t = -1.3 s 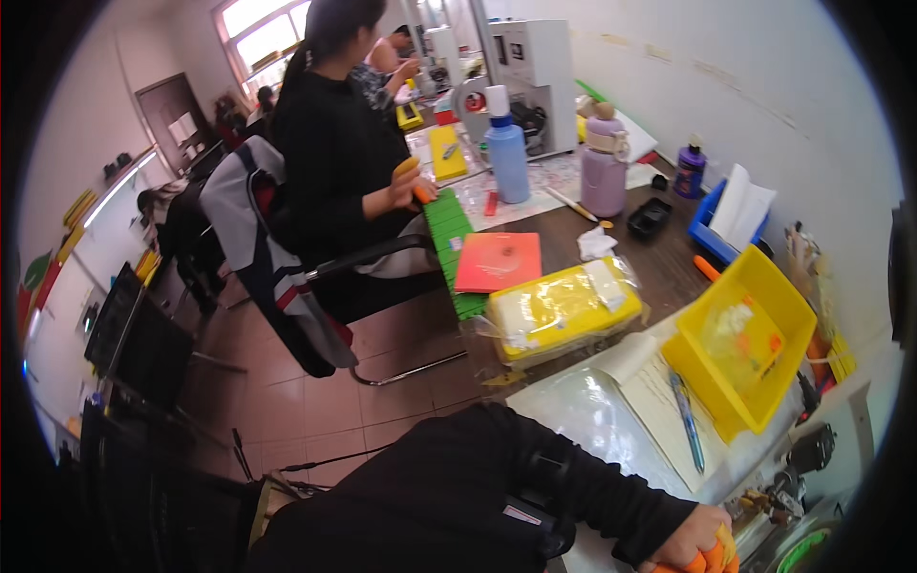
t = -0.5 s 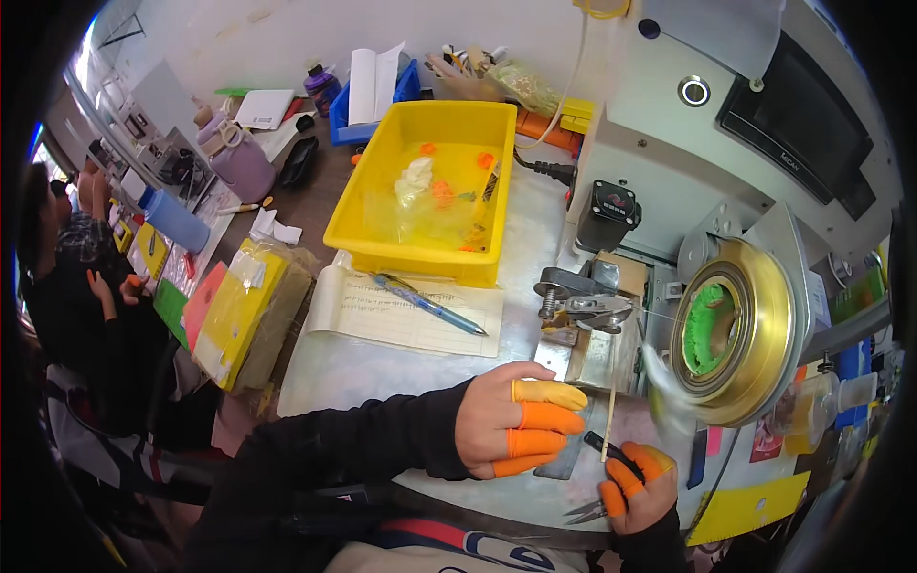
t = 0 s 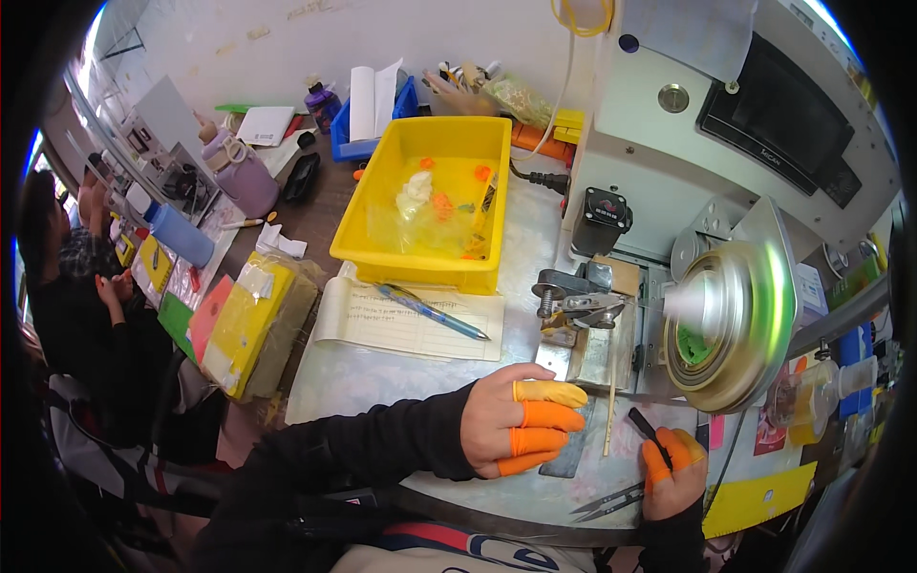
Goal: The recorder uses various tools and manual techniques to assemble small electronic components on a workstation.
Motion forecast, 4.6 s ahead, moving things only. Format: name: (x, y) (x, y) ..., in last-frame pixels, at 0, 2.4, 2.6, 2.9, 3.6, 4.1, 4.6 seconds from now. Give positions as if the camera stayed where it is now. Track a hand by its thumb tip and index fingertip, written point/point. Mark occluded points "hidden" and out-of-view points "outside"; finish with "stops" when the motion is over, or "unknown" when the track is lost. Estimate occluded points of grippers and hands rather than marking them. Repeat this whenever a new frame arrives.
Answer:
dark metal thread snips: (609, 501) hidden hidden hidden (648, 461) (626, 387) (623, 380)
left hand: (548, 447)/(563, 439) (544, 233)/(555, 240) (545, 217)/(557, 222) (538, 252)/(550, 253) (584, 301)/(594, 276) (557, 337)/(550, 329) (607, 269)/(612, 290)
right hand: (646, 469)/(651, 450) (635, 468)/(640, 456) (654, 474)/(658, 464) (644, 472)/(648, 463) (617, 470)/(626, 444) (674, 339)/(594, 360) (660, 320)/(598, 350)

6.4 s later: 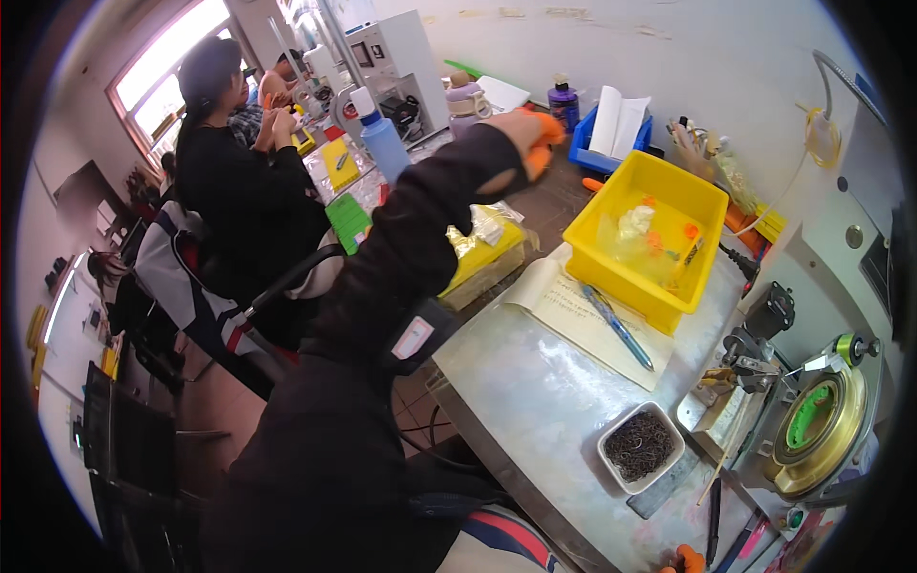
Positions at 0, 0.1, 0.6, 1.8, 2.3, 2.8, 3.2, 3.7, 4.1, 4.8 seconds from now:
dark metal thread snips: hidden hidden (714, 547) hidden hidden hidden hidden hidden (720, 572) (690, 506)
left hand: (558, 167)/(563, 159) (457, 205)/(468, 200) (416, 205)/(431, 197) unknown
right hand: (666, 563)/(677, 550) (672, 562)/(682, 544) (702, 541)/(729, 526) unknown

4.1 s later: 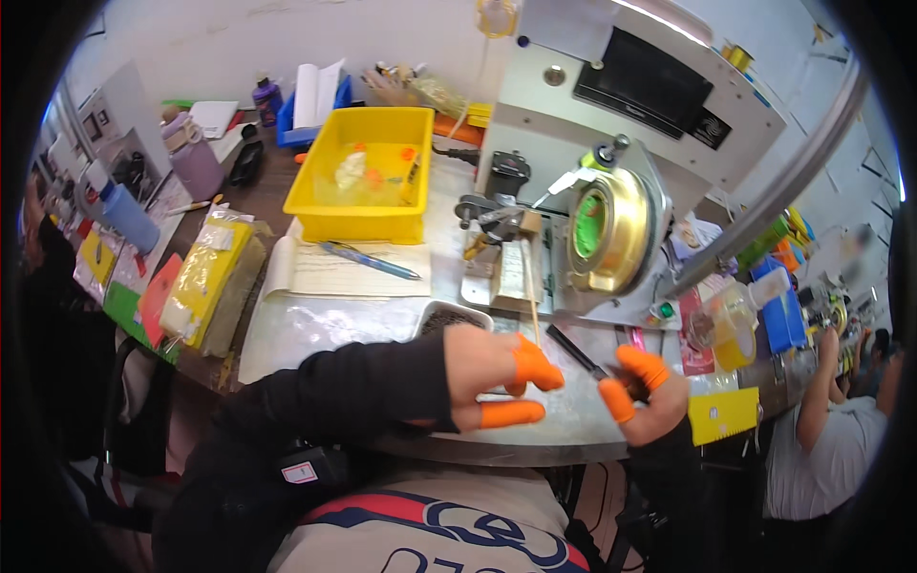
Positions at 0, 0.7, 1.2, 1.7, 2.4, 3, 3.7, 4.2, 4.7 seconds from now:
dark metal thread snips: (626, 385) (537, 357) (519, 342) (519, 342) (519, 342) (519, 342) (536, 359) (547, 372) (547, 372)
white glue bottle with blue tip: (768, 286) (768, 286) (768, 286) (768, 286) (768, 286) (768, 286) (768, 286) (768, 292) (717, 362)
small thread-wrapped metal component: hidden hidden hidden hidden (549, 293) (543, 293) (521, 290) (527, 285) (556, 291)
left hand: (526, 411)/(550, 385) (478, 202)/(465, 194) (466, 221)/(467, 263) (518, 227)/(523, 209) (518, 319)/(546, 299) (511, 317)/(538, 305) (504, 311)/(517, 298) (511, 296)/(527, 283) (533, 323)/(530, 303)
right hand: (604, 386)/(623, 356) (562, 395)/(572, 362) (541, 223)/(531, 217) (538, 220)/(529, 219) (560, 292)/(543, 291) (555, 299)/(544, 290) (563, 363)/(570, 335) (758, 279)/(772, 271) (721, 420)/(778, 359)

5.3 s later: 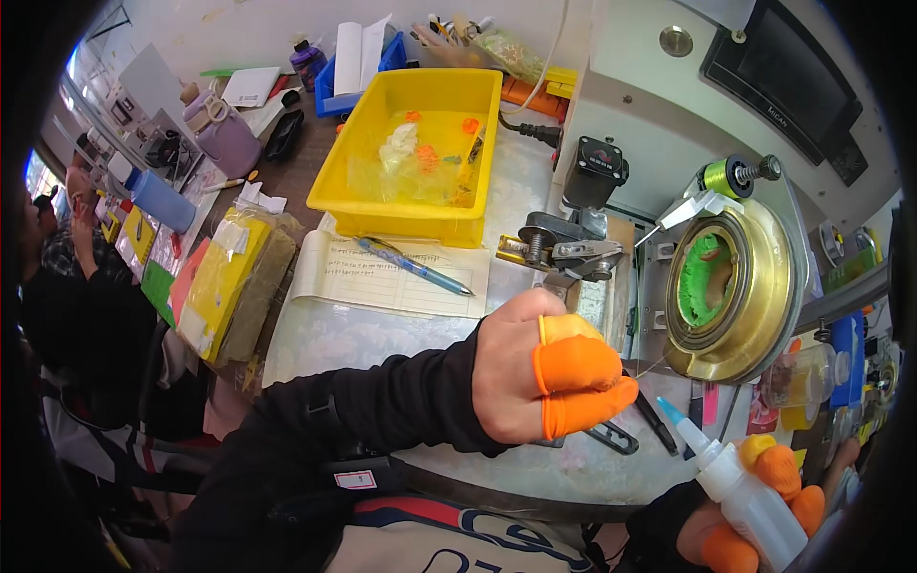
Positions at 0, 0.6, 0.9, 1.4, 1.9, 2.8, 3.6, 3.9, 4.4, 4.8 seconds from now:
black utility knife: (653, 423) (653, 423) (653, 423) (653, 423) (653, 423) (773, 453) (758, 405) (759, 406) (754, 474) (647, 424)
white glue bottle with blue tip: (749, 504) (751, 500) hidden (863, 368) (853, 362) stops
left hand: (586, 402)/(624, 398) (581, 404)/(627, 397) (573, 394)/(605, 394) (588, 389)/(600, 385) (603, 379)/(624, 373) (599, 394)/(633, 395) (599, 409)/(618, 387) (607, 401)/(634, 376) (608, 401)/(636, 380) (654, 315)/(677, 293)

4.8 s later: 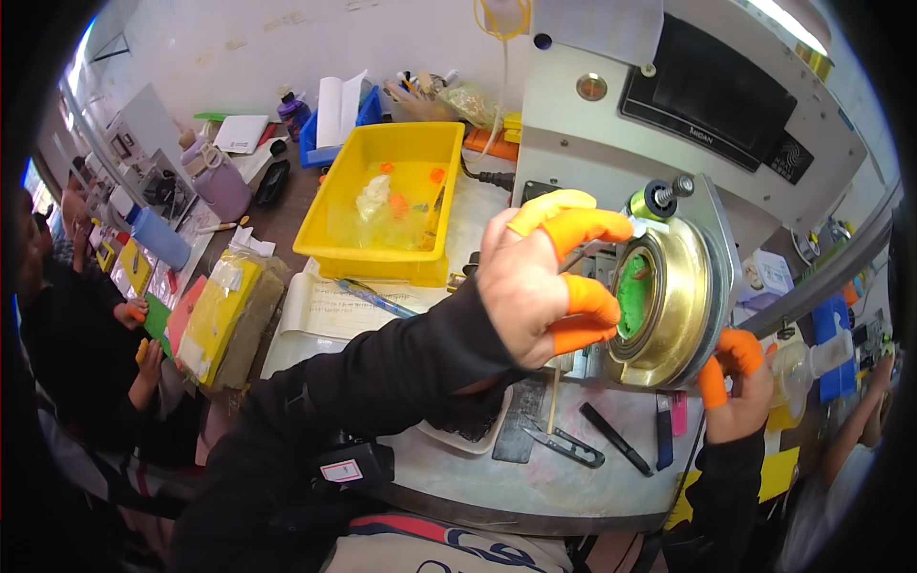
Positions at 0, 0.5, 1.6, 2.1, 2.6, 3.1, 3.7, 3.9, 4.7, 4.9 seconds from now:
left hand: (603, 335)/(618, 313) (654, 305)/(657, 287) (632, 324)/(650, 308) (613, 328)/(644, 279) (649, 454)/(666, 429) (647, 430)/(664, 412) (637, 439)/(668, 430) (657, 439)/(673, 419) (644, 444)/(666, 420) (644, 425)/(669, 399)
right hand: (694, 375)/(705, 348) (662, 292)/(660, 250) (689, 296)/(666, 276) (711, 313)/(709, 293) (682, 438)/(683, 422) (668, 440)/(691, 414) (665, 464)/(695, 442) (664, 469)/(709, 428) (670, 433)/(685, 425) (671, 415)/(688, 406)

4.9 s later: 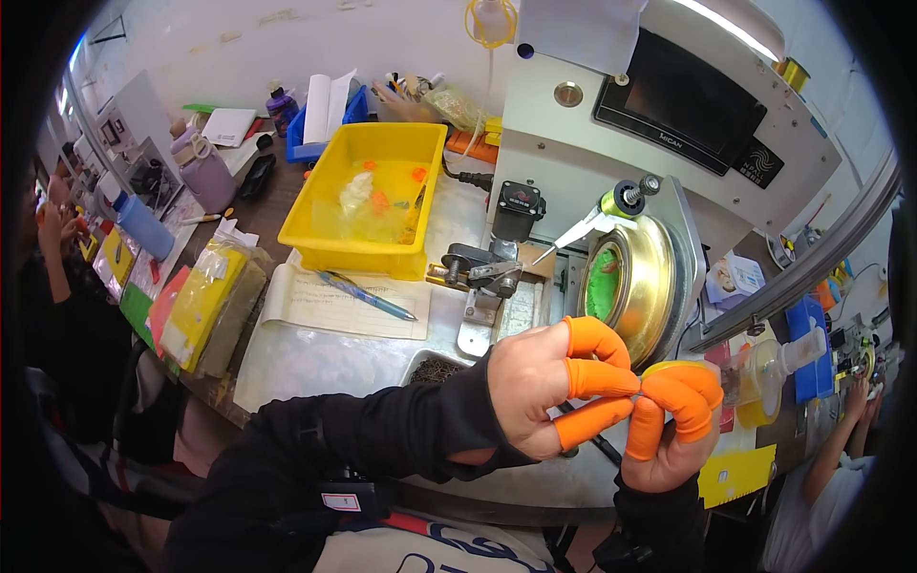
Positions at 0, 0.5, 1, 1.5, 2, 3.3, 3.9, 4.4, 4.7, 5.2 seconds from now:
left hand: (605, 407)/(627, 380) (586, 295)/(599, 270) (582, 284)/(596, 257) (583, 287)/(596, 262) (558, 318)/(576, 296) (550, 362)/(562, 344) (540, 339)/(561, 306) (608, 412)/(630, 381) (607, 436)/(628, 409) (591, 416)/(615, 398)
right hand: (632, 397)/(647, 387) (643, 333)/(660, 320) (649, 329)/(661, 315) (651, 328)/(662, 312) (639, 378)/(691, 345) unknown

